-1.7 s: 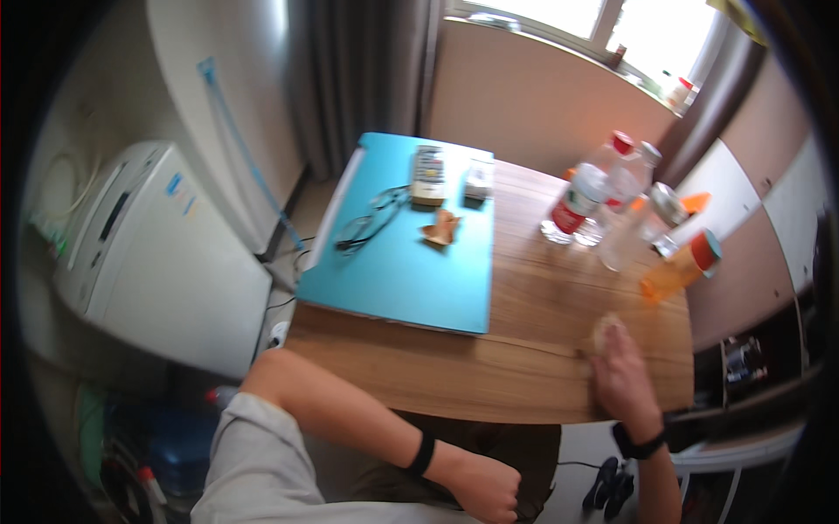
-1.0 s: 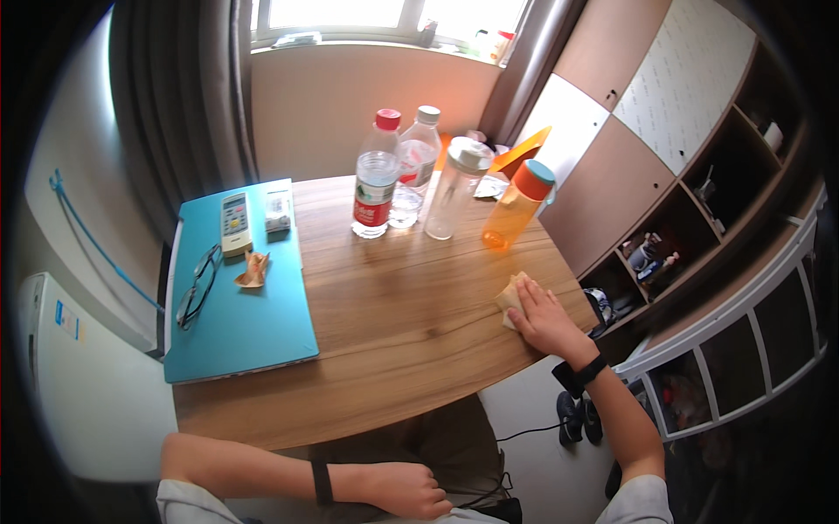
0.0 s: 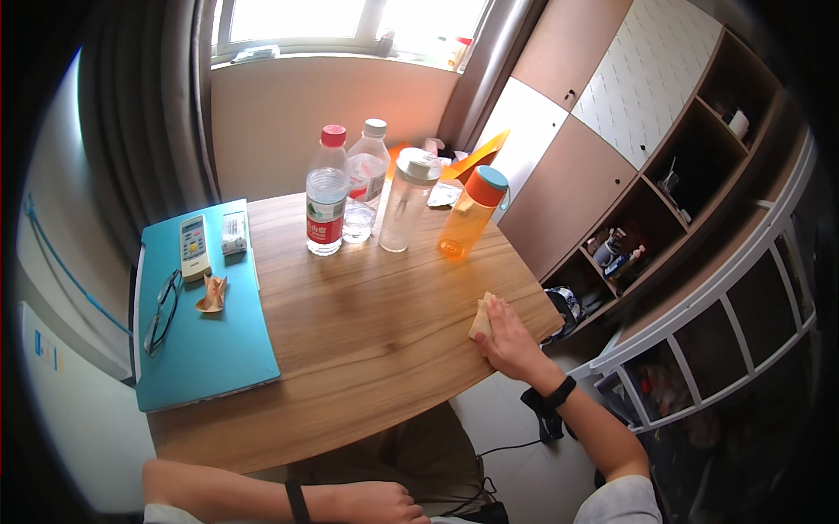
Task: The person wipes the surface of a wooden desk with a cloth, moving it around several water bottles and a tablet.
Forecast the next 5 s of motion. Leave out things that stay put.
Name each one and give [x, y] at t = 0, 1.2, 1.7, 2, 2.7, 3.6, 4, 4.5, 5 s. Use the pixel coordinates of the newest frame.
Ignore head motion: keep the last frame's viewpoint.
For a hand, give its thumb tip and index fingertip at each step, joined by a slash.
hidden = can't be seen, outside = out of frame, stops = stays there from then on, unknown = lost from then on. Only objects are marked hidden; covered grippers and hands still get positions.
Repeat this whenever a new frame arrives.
beige folded cloth: [482, 318] [550, 323] [479, 353] [437, 373] [538, 309] [552, 329] [496, 344] [477, 353] [446, 369]
right hand: [478, 334]/[490, 303] [556, 330]/[561, 309] [480, 382]/[476, 346] [442, 405]/[432, 368] [541, 313]/[546, 296] [550, 339]/[560, 315] [496, 370]/[496, 333] [479, 384]/[472, 346] [451, 401]/[439, 364]

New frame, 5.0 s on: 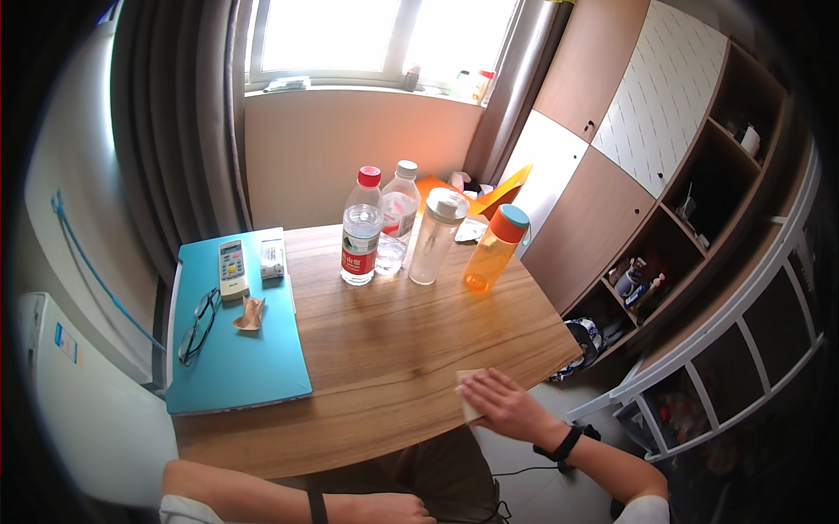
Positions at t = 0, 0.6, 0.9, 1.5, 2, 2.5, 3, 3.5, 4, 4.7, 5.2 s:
beige folded cloth: [469, 393] [526, 370] [483, 389] [486, 378] [519, 335] [375, 372] [482, 330] [448, 391] [442, 404] [414, 421] [401, 421]
right hand: [472, 424]/[463, 388] [523, 401]/[523, 362] [487, 418]/[479, 381] [485, 400]/[484, 364] [518, 333]/[527, 319] [382, 393]/[377, 358] [478, 342]/[486, 317] [451, 409]/[447, 373] [452, 433]/[437, 399] [424, 447]/[409, 407] [405, 453]/[395, 407]

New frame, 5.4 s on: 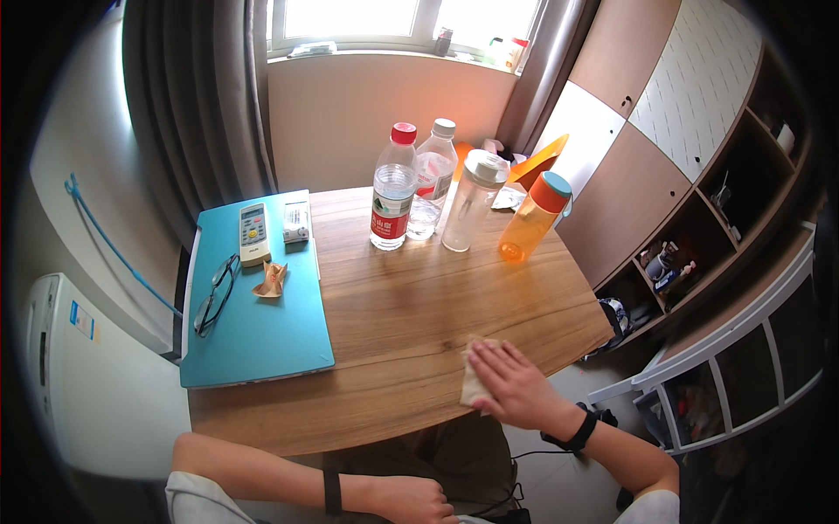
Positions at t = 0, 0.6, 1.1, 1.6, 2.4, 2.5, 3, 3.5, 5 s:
beige folded cloth: [475, 375] [484, 366] [460, 385] [513, 338] [507, 329] [514, 327] [480, 369] [413, 388] [404, 398]
left hand: outside/[429, 517] outside/[429, 516] [438, 520]/[435, 511] outside/[430, 514] [440, 522]/[430, 514] [441, 522]/[431, 513] [446, 521]/[434, 511] [485, 481]/[477, 474] [415, 431]/[411, 390]
right hand: [474, 400]/[474, 355] [480, 385]/[477, 352] [464, 410]/[456, 372] [534, 315]/[502, 331] [503, 357]/[506, 319] [506, 355]/[511, 317] [482, 402]/[473, 366] [428, 421]/[417, 373] [490, 342]/[493, 311]

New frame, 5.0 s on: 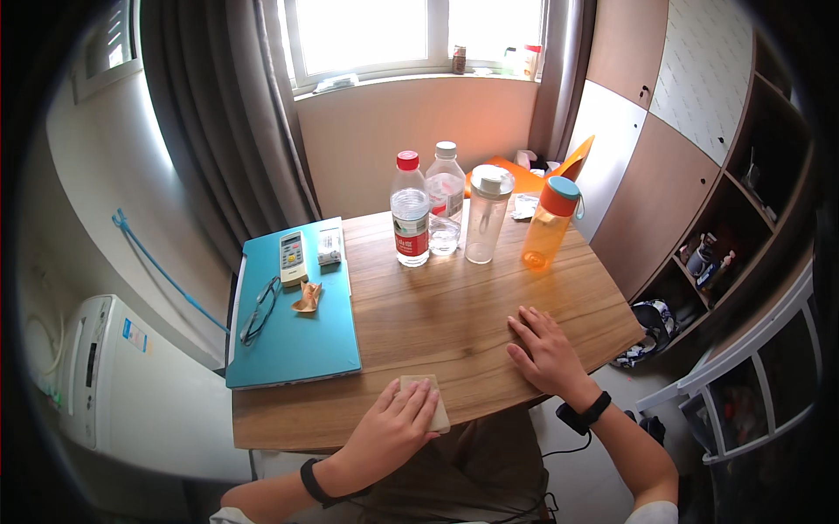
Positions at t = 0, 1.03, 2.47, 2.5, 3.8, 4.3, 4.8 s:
beige folded cloth: [425, 402] [466, 375] [464, 375] [464, 374] [462, 383] [498, 380] [438, 404]
left hand: [435, 433]/[431, 394] [468, 395]/[474, 365] [464, 357]/[467, 346] [465, 355]/[467, 344] [431, 340]/[439, 334] [426, 340]/[436, 339] [423, 338]/[436, 340]
right hand: [511, 348]/[515, 318] [512, 348]/[515, 320] [518, 339]/[525, 310] [518, 339]/[526, 310] [458, 424]/[458, 383] [492, 421]/[490, 377] [450, 434]/[432, 402]

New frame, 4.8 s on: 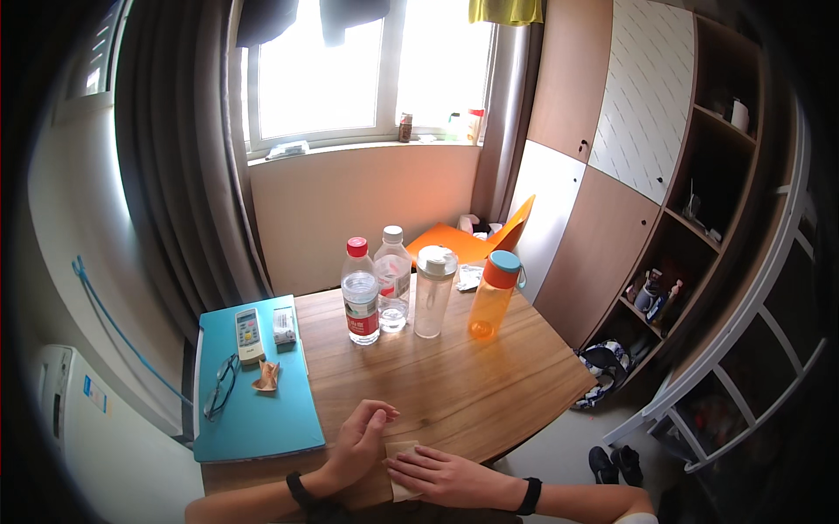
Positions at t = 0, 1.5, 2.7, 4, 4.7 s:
beige folded cloth: [401, 470] [476, 386] [416, 448] [454, 411] [500, 369]
left hand: [379, 412]/[392, 413] [364, 397]/[394, 399] [365, 395]/[394, 399] [367, 393]/[394, 397] [393, 408]/[396, 410]
right hand: [418, 496]/[395, 468] [473, 413]/[472, 382] [427, 480]/[415, 446] [457, 439]/[452, 408] [502, 379]/[502, 356]

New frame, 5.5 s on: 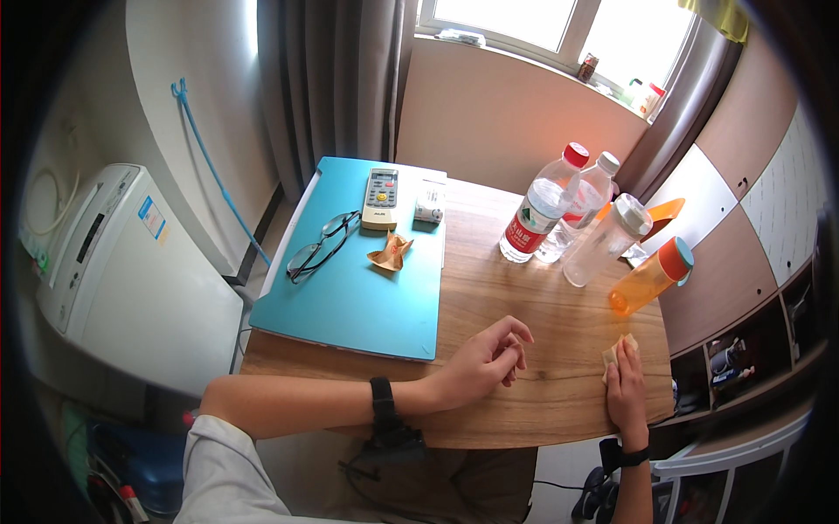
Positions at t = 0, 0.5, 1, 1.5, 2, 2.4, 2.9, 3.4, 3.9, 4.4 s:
beige folded cloth: [564, 384] [520, 407] [624, 378] [546, 394] [519, 391] [598, 368] [617, 360] [536, 357] [639, 360] [659, 391]
left hand: [523, 349]/[525, 351] [520, 343]/[522, 352] [519, 335]/[532, 345] [508, 328]/[523, 342] [514, 330]/[528, 345] [512, 331]/[524, 351] [515, 334]/[525, 354] [508, 331]/[518, 351] stops

